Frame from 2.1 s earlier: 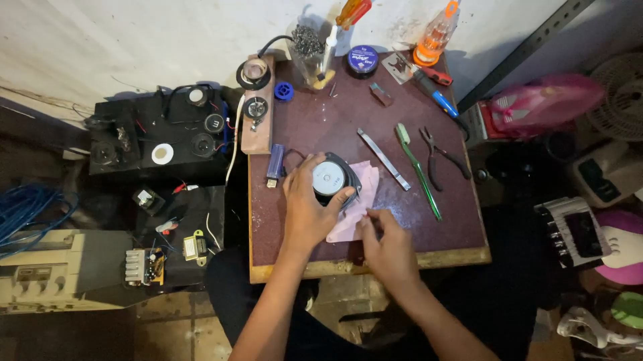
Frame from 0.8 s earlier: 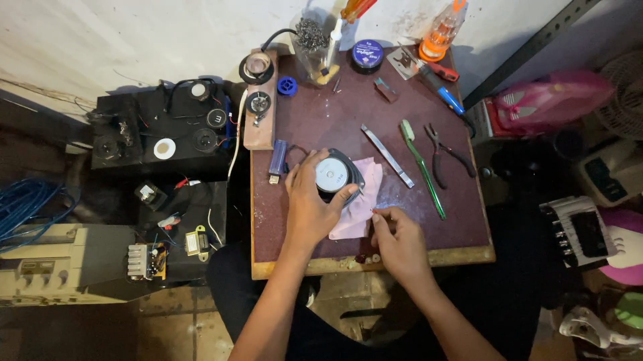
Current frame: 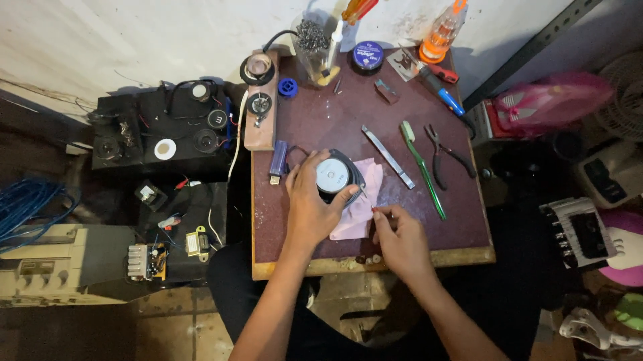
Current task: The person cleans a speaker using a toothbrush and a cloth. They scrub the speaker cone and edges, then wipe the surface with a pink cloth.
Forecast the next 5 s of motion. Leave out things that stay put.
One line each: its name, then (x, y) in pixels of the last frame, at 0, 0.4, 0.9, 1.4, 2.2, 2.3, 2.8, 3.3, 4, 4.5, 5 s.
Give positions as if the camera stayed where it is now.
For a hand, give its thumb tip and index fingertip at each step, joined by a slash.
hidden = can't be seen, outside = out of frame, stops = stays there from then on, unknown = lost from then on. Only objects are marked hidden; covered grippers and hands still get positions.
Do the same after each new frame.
black speaker with silver magnet: (338, 178) (338, 178) (337, 178) (338, 178) (339, 177) (339, 177) (332, 186) (333, 197) (346, 195) stops
green toothbrush: (424, 169) (424, 169) (424, 169) (424, 169) (424, 169) (424, 169) (424, 169) (424, 169) (419, 162) (391, 176) (387, 180)
small red and black screwdriver: (378, 213) (380, 214) (374, 227) (374, 211) (382, 198) (378, 190) (378, 194) (389, 212) (358, 225) stops
left hand: (360, 188)/(328, 156) (360, 189)/(327, 156) (358, 188)/(327, 157) (358, 188)/(327, 156) (360, 189)/(328, 157) (360, 189)/(328, 157) (362, 210)/(317, 175) (361, 240)/(300, 192) (372, 223)/(326, 203) (374, 222)/(343, 206) (373, 221)/(333, 202)
right hand: (378, 216)/(371, 215) (379, 218)/(372, 218) (372, 227)/(367, 226) (375, 213)/(370, 212) (378, 204)/(372, 203) (373, 192)/(369, 190) (373, 198)/(374, 184) (379, 210)/(379, 198) (423, 173)/(424, 166) (403, 181)/(390, 167) (404, 186)/(393, 172)

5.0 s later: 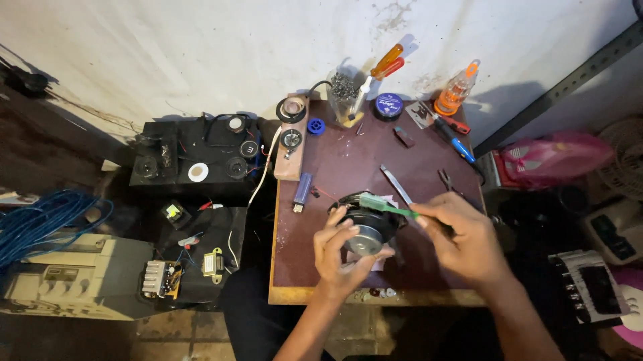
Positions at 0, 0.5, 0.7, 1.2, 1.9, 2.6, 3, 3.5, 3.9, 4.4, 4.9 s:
black speaker with silver magnet: (367, 226) (359, 217) (348, 213) (348, 220) (378, 220) (372, 216) (382, 212) (396, 215) (395, 220) (396, 218) (391, 217)
green toothbrush: (406, 213) (413, 221) (420, 245) (422, 233) (460, 235) stops
left hand: (390, 251)/(356, 229) (386, 245)/(344, 218) (374, 239)/(325, 210) (372, 245)/(337, 216) (381, 238)/(365, 217) (382, 246)/(330, 173) (398, 248)/(355, 196) (363, 222)/(375, 196) (368, 216)/(375, 218) (371, 232)/(376, 214) (361, 226)/(367, 211)
right hand: (421, 221)/(411, 207) (426, 232)/(420, 216) (436, 258)/(430, 244) (426, 237)/(430, 237) (370, 245)/(393, 195) (366, 246)/(392, 202) (391, 230)/(409, 186) (422, 211)/(413, 188) (414, 218)/(412, 193) (414, 205)/(410, 189) (405, 216)/(409, 190)

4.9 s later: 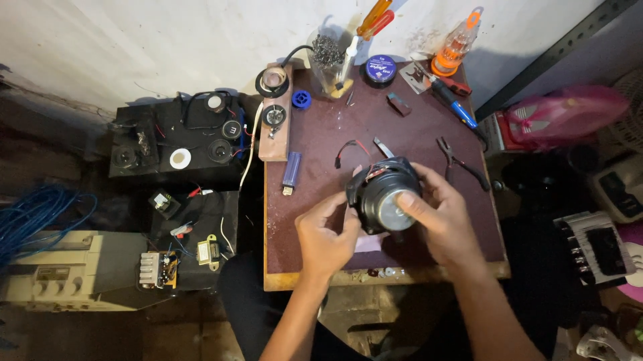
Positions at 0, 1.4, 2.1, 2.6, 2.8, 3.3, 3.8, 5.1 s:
black speaker with silver magnet: (386, 198) (357, 211) (353, 209) (352, 221) (352, 220) (352, 218) stops
pink cloth: (364, 238) (404, 193) stops
small red and black screwdriver: (388, 212) (388, 212) (388, 212) (390, 202) (399, 216) (397, 240) (393, 234) (390, 237)
left hand: (353, 210)/(359, 193) (369, 214)/(358, 192) (368, 211)/(364, 197) (368, 223)/(367, 209) (369, 223)/(367, 207) (365, 217)/(368, 206) (369, 218)/(368, 206) (360, 223)/(367, 196)
right hand: (401, 194)/(405, 165) (360, 221)/(378, 193) (377, 251)/(373, 206) (386, 215)/(388, 200) (396, 229)/(393, 214) (396, 250)/(387, 233) (392, 240)/(383, 233) (390, 244)/(384, 236)

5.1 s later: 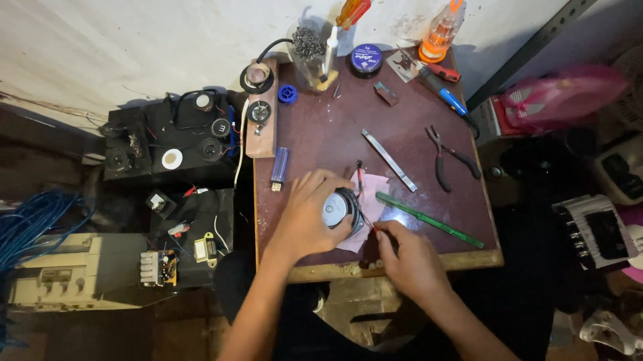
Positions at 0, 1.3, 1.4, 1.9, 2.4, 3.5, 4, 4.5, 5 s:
black speaker with silver magnet: (339, 210) (345, 215) (346, 216) (349, 215) (339, 207) (328, 203) (310, 214) (290, 210) (251, 236)
pink cloth: (370, 202) (370, 202) (370, 202) (370, 202) (370, 202) (370, 202) (370, 202) (370, 202) (355, 183)
small red and black screwdriver: (377, 231) (394, 237) (389, 242) (386, 243) (431, 209) (423, 204) (423, 204) (370, 224) (419, 171)
left hand: (347, 218)/(353, 190) (363, 209)/(365, 208) (362, 208)/(366, 208) (364, 209)/(369, 205) (355, 199)/(360, 196) (343, 209)/(329, 191) (314, 224)/(298, 212) (290, 214)/(267, 208) (245, 236)/(221, 232)
right hand: (381, 238)/(376, 229) (400, 244)/(390, 235) (395, 248)/(386, 235) (388, 252)/(379, 239) (416, 220)/(434, 210) (412, 214)/(421, 210) (416, 215)/(424, 213) (354, 243)/(365, 219) (401, 182)/(407, 190)

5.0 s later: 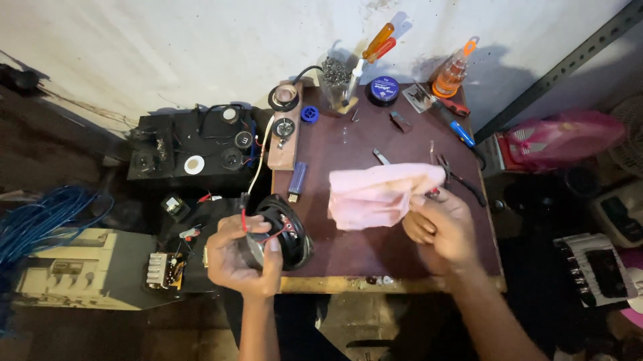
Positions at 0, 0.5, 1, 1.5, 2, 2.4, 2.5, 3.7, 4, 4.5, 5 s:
black speaker with silver magnet: (276, 236) (341, 222) (351, 218) (340, 220) (346, 223) (329, 217) (326, 215) (336, 221) (356, 227) (364, 221) (349, 212)
pink cloth: (377, 195) (419, 155) (419, 155) (419, 155) (419, 155) (419, 155) (419, 152) (370, 218) (367, 203) (368, 218) (369, 230)
small red and black screwdriver: (434, 189) (438, 195) (429, 228) (413, 243) (405, 214) (426, 172) (426, 172) (394, 243) (385, 259) (390, 242) (393, 228)
left hand: (271, 236)/(249, 230) (358, 221)/(352, 206) (367, 216)/(364, 203) (315, 200)/(314, 189) (321, 203)/(321, 186) (301, 181)/(299, 201) (298, 183)/(299, 200) (330, 221)/(326, 197) (349, 236)/(340, 209) (396, 257)/(347, 180) (373, 223)/(325, 177)
right hand: (414, 200)/(420, 208) (421, 199)/(434, 190) (416, 234)/(428, 227) (388, 248)/(391, 241) (384, 212)/(385, 213) (420, 181)/(426, 175) (423, 178)/(429, 177) (366, 246)/(368, 225) (397, 229)/(360, 208) (403, 216)/(376, 214) (407, 218)/(389, 214)

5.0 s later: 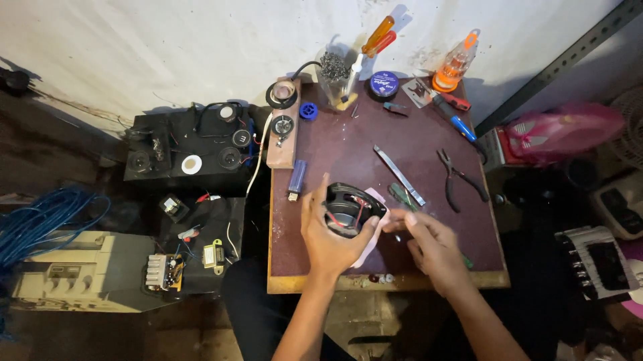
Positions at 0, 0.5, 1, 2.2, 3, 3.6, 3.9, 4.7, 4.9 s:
black speaker with silver magnet: (350, 211) (355, 205) (356, 205) (359, 204) (359, 205) (359, 205) (361, 205) (363, 206) (364, 209)
pink cloth: (372, 229) (379, 235) (379, 234) (382, 236) (382, 238) (383, 239) (384, 238) (384, 237) (396, 224)
left hand: (374, 221)/(325, 176) (376, 211)/(334, 175) (379, 211)/(340, 175) (381, 210)/(343, 173) (381, 211)/(343, 173) (380, 211)/(343, 173) (381, 210)/(344, 174) (383, 214)/(346, 176) (385, 218)/(350, 178)
right hand: (408, 216)/(390, 211) (403, 235)/(398, 214) (400, 231)/(395, 209) (396, 234)/(394, 208) (397, 235)/(395, 209) (397, 230)/(395, 207) (398, 233)/(397, 210) (397, 229)/(394, 207) (406, 232)/(398, 210)

